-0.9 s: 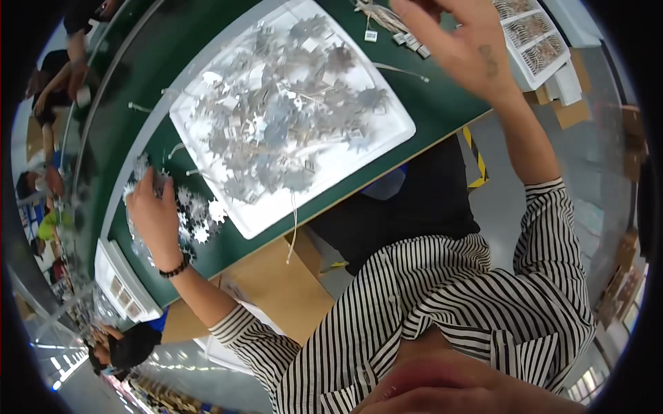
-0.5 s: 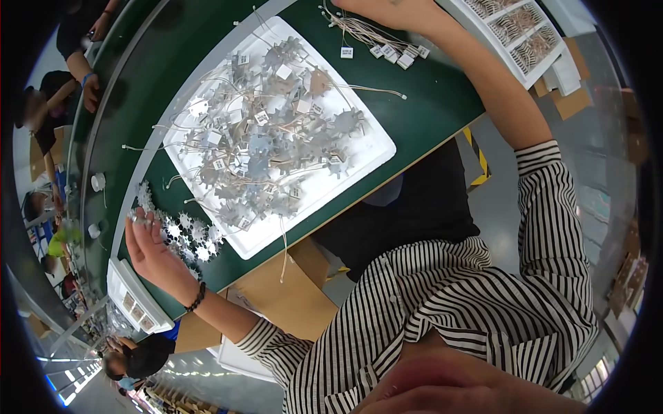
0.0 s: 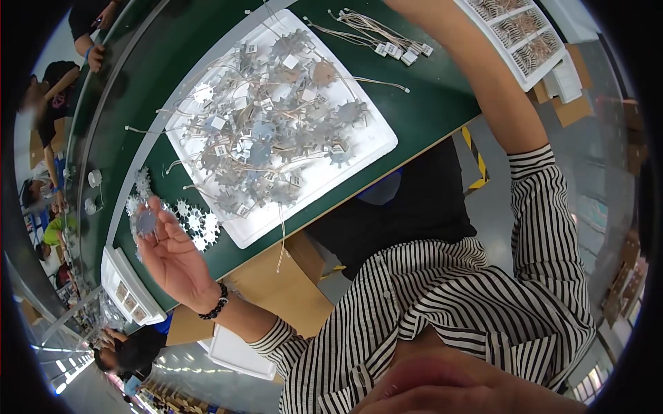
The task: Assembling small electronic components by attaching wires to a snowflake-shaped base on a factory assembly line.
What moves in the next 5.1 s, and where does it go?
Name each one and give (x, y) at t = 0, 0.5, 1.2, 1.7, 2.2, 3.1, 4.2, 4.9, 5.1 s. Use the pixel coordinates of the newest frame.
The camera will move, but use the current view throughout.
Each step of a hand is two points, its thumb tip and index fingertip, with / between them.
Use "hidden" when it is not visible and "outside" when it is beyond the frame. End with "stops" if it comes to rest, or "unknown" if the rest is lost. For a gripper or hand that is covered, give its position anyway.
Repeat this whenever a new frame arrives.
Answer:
silver snowflake-shaped base: (145, 221) (230, 180) (242, 173) (271, 159) hidden hidden hidden hidden hidden
silver snowflake-shaped base: hidden hidden hidden hidden hidden hidden (169, 211) (99, 95) (144, 100)
thin wire with white connector and tag: hidden hidden hidden hidden hidden hidden hidden (302, 14) outside
left hand: (141, 241)/(143, 207) (206, 205)/(203, 166) (256, 202)/(228, 174) (286, 201)/(263, 173) (290, 205)/(275, 180) (169, 239)/(168, 232) (180, 218)/(173, 216) (89, 109)/(103, 88) (126, 125)/(136, 96)
right hand: outside (244, 168)/(241, 168) (261, 177)/(265, 180) (272, 133)/(247, 105) (266, 194)/(246, 155) (294, 169)/(288, 127) (362, 33)/(359, 38) outside outside

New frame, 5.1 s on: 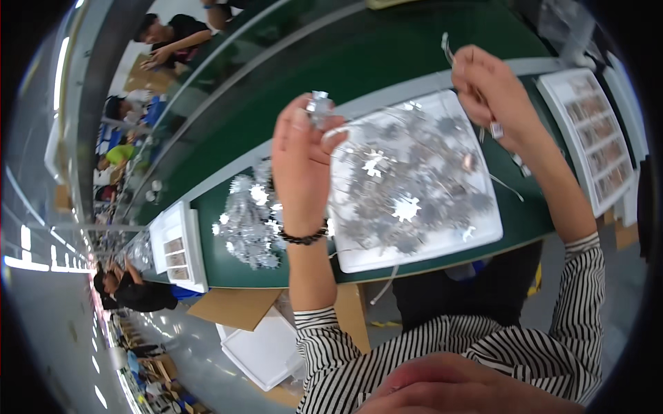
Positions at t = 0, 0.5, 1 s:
silver snowflake-shaped base: (319, 107) (354, 120) (364, 126)
thin wire with white connector and tag: (471, 89) (407, 125) (412, 141)
left hand: (296, 118)/(309, 98) (329, 122)/(352, 110) (336, 127)/(360, 114)
right hand: (458, 70)/(456, 78) (392, 130)/(392, 126) (392, 148)/(394, 149)

